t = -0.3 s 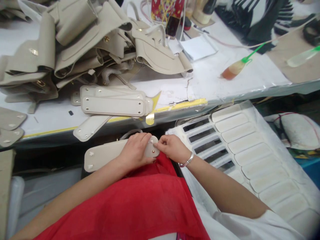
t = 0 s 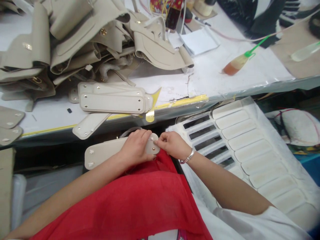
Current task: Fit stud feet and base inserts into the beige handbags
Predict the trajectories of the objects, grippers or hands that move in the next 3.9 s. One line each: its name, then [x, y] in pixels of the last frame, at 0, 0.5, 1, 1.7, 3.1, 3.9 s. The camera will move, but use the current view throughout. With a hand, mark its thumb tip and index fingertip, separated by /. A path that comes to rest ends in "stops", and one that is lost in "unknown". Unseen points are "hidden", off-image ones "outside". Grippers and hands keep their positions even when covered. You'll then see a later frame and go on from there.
beige handbag with studded base: [120, 151] [121, 151] [119, 151] [109, 154] [112, 151] [115, 152]
left hand: [154, 153]/[152, 136] [153, 154]/[152, 136] [75, 158]/[75, 162] [76, 161]/[77, 164] [74, 153]/[75, 159] [78, 159]/[76, 149]
right hand: [155, 142]/[161, 147] [155, 143]/[160, 147] [149, 138]/[157, 133] [87, 172]/[85, 148] [92, 169]/[92, 144] [104, 169]/[103, 141]

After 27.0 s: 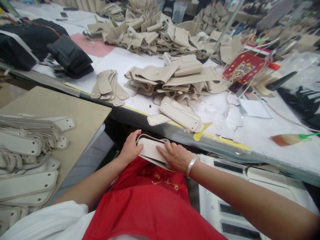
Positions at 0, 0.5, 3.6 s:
white base insert with dark strip: [154, 151] [155, 149] [166, 155]
beige handbag body: [155, 159] [162, 156] [167, 162]
left hand: [141, 143]/[141, 131] [146, 156]/[146, 154] [143, 140]/[137, 144]

